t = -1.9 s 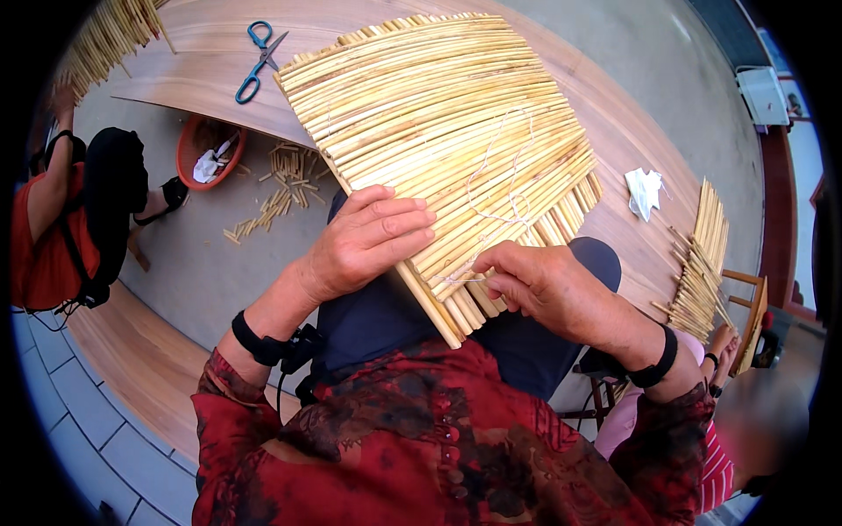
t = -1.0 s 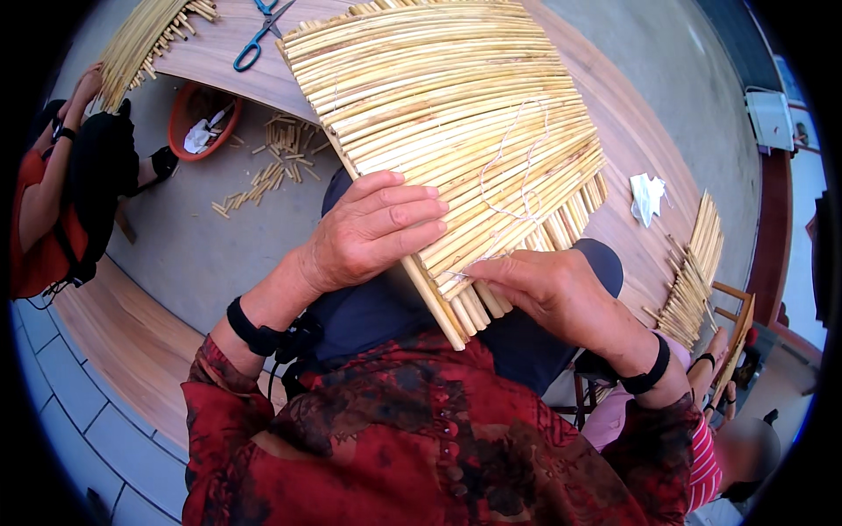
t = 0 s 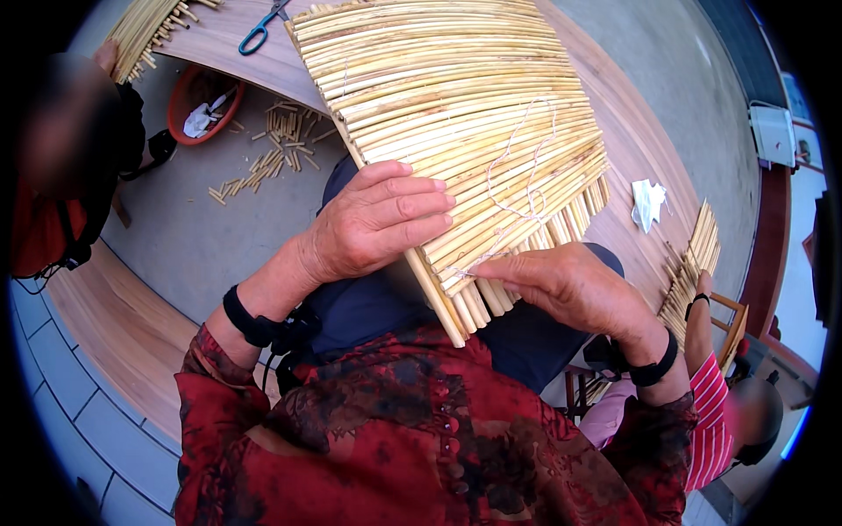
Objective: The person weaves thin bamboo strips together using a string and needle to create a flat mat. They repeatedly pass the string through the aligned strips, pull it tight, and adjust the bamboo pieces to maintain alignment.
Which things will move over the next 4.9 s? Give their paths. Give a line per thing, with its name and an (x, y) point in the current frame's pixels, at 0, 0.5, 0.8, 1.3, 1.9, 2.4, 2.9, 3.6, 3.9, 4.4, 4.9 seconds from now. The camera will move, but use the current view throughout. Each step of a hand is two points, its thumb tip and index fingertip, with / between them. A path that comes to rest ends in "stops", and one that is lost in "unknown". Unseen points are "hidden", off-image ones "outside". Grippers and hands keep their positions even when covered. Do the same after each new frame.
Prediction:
woven bamboo mat: (456, 127) (454, 128) (453, 132) (423, 40) (571, 154) (570, 156) (562, 165) (578, 161) (643, 147) (696, 148) (705, 156)
metal needle: (464, 274) (465, 272) (466, 272) (542, 305) (726, 255) (715, 258) (699, 269) (707, 264) hidden hidden hidden
right hand: (509, 292)/(478, 270) (511, 290)/(479, 271) (521, 287)/(492, 277) (658, 322)/(602, 296) (752, 280)/(747, 271) (741, 277)/(736, 273) (733, 285)/(731, 282) (730, 279)/(744, 272) (770, 268)/(782, 239) (794, 331)/(814, 313) (785, 347)/(798, 339)

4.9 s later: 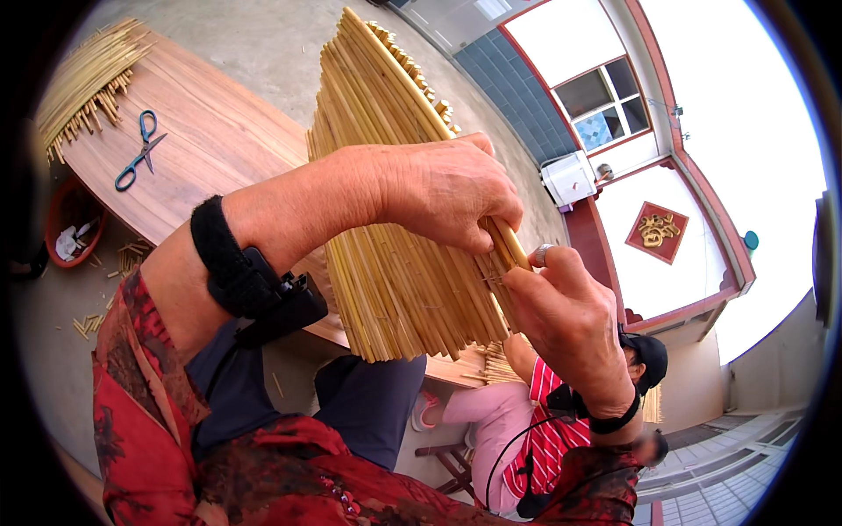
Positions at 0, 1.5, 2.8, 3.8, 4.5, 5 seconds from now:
woven bamboo mat: (395, 234) (360, 165) (320, 174) (339, 156) (337, 158) (347, 158)
metal needle: hidden hidden (398, 314) hidden hidden (413, 354)
left hand: (478, 242)/(493, 234) (419, 293)/(437, 264) (410, 302)/(417, 265) (461, 232)/(462, 218) (462, 232)/(462, 223) (482, 220)/(475, 203)
right hand: (522, 297)/(520, 284) (474, 298)/(459, 290) (435, 347)/(436, 272) (470, 280)/(473, 275) (477, 282)/(481, 282) (442, 345)/(433, 341)

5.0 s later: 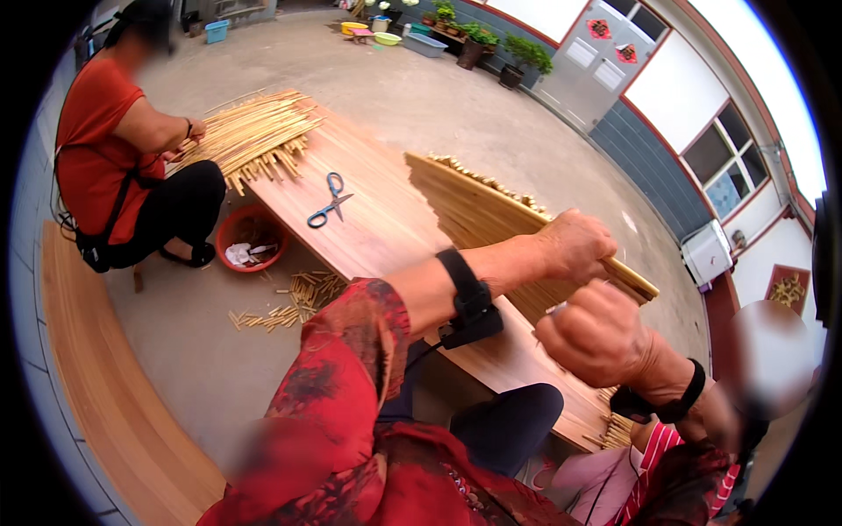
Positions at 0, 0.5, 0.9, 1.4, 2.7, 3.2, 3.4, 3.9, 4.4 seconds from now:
woven bamboo mat: (507, 226) (487, 240) (512, 305) (501, 317) (493, 323) (488, 323) (489, 322) (474, 313) (473, 311)
thin white string: hidden (561, 291) (513, 440) (528, 436) hidden (512, 463) (509, 466) (469, 445) (475, 438)
metal needle: (539, 343) (549, 398) hidden hidden hidden hidden hidden hidden hidden
left hand: (600, 273)/(596, 261) (550, 266)/(559, 246) (509, 354)/(530, 344) (477, 381)/(500, 371) (466, 383)/(488, 381) (472, 394)/(490, 389) (465, 401)/(482, 394) (429, 380)/(465, 354) (421, 349)/(442, 333)
right hand: (559, 342)/(553, 331) (555, 400)/(550, 404) (521, 494)/(522, 495) (480, 406)/(469, 409) (497, 439)/(491, 432) (477, 428)/(466, 426) (470, 433)/(458, 433) (495, 454)/(483, 448) (480, 462)/(476, 454)

